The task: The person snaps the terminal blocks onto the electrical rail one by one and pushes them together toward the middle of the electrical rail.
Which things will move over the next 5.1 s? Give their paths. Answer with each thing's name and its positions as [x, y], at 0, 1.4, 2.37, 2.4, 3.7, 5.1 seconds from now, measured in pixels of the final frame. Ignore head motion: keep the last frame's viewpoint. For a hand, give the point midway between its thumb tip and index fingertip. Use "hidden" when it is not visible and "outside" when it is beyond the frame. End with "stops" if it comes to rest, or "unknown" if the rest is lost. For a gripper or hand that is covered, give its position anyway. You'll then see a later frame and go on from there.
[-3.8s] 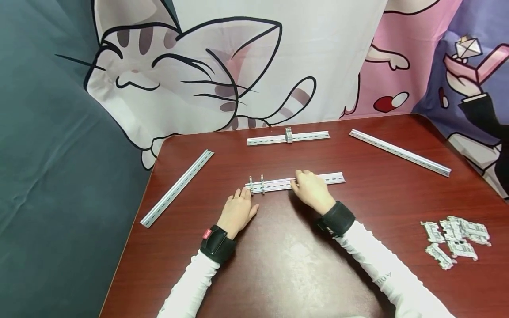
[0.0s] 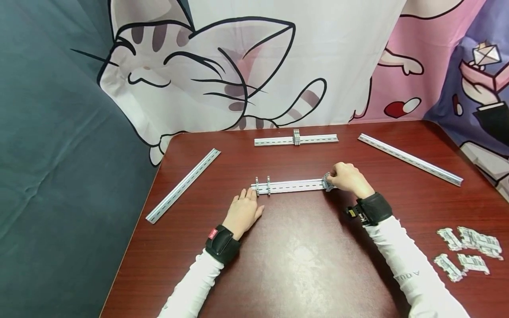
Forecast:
gray terminal block: [327, 182] [326, 182] [326, 182] [326, 182] [326, 181] [312, 181]
right hand: [328, 180] [321, 177] [321, 178] [321, 178] [323, 180] [305, 183]

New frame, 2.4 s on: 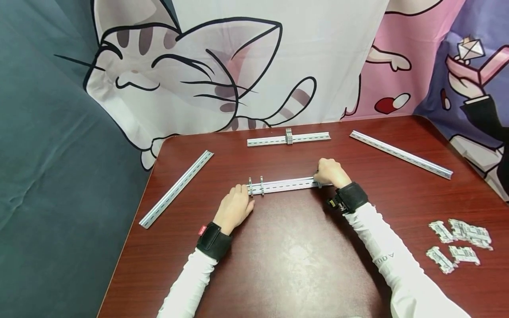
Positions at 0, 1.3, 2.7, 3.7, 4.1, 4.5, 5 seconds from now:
gray terminal block: [318, 180] [318, 179] [305, 180] stops
right hand: [314, 176] [315, 178] [298, 182] [297, 182] [293, 175] [258, 192] [257, 192]

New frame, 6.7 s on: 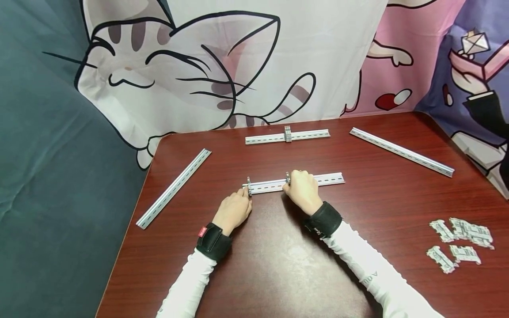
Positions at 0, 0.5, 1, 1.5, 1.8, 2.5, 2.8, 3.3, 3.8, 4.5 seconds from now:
gray terminal block: [249, 186] [249, 186] [249, 186] [249, 186] [249, 186] [249, 186] [249, 186] [251, 185] [267, 183] [285, 181]
right hand: [285, 187] [290, 186] [292, 186] [292, 183] [293, 183] [284, 183] [252, 189] [244, 189] [263, 187] [282, 185]

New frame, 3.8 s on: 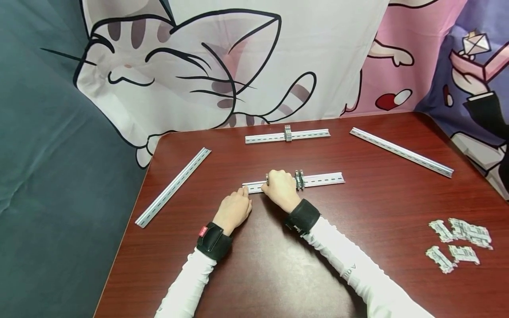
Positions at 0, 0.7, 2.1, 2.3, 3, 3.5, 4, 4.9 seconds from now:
gray terminal block: [267, 182] [285, 180] [291, 180] stops
right hand: [263, 187] [282, 184] [287, 184] stops

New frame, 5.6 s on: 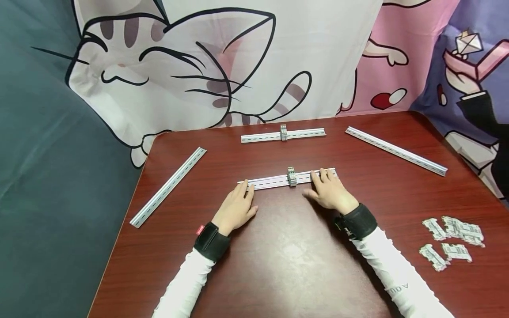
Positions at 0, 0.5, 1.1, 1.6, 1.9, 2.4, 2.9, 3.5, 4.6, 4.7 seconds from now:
slotted metal rail: [288, 179] [286, 172] [286, 159] [284, 152] stops
slotted metal rail: [169, 187] [169, 187] [169, 187] [169, 187] [169, 187] [169, 187] [169, 187] [171, 187] [188, 202] [192, 204]
gray terminal block: [289, 177] [288, 169] [287, 155] [286, 149] stops
gray terminal block: [292, 177] [290, 169] [289, 155] [288, 149] stops
gray terminal block: [294, 177] [292, 169] [291, 155] [290, 148] stops
left hand: [249, 196] [258, 185] [260, 169] [260, 162] [258, 161] [257, 159] [185, 169] [179, 186] [192, 209] [195, 211]
right hand: [303, 181] [300, 176] [298, 162] [296, 155] [297, 154] [297, 152] [277, 171] [204, 185] [199, 200] [203, 202]

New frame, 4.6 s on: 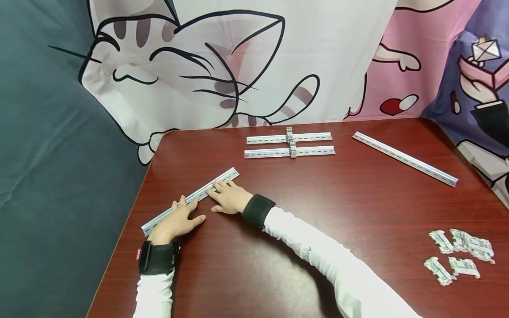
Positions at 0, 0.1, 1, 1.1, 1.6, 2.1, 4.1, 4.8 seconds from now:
slotted metal rail: [192, 201] [195, 203] [248, 197] [258, 194] [279, 186] [291, 181] stops
left hand: [195, 208] [198, 211] [240, 209] [249, 206] [262, 198] [257, 194] [251, 192] [251, 192]
right hand: [203, 199] [207, 202] [258, 203] [268, 201] [288, 192] [299, 188] unknown

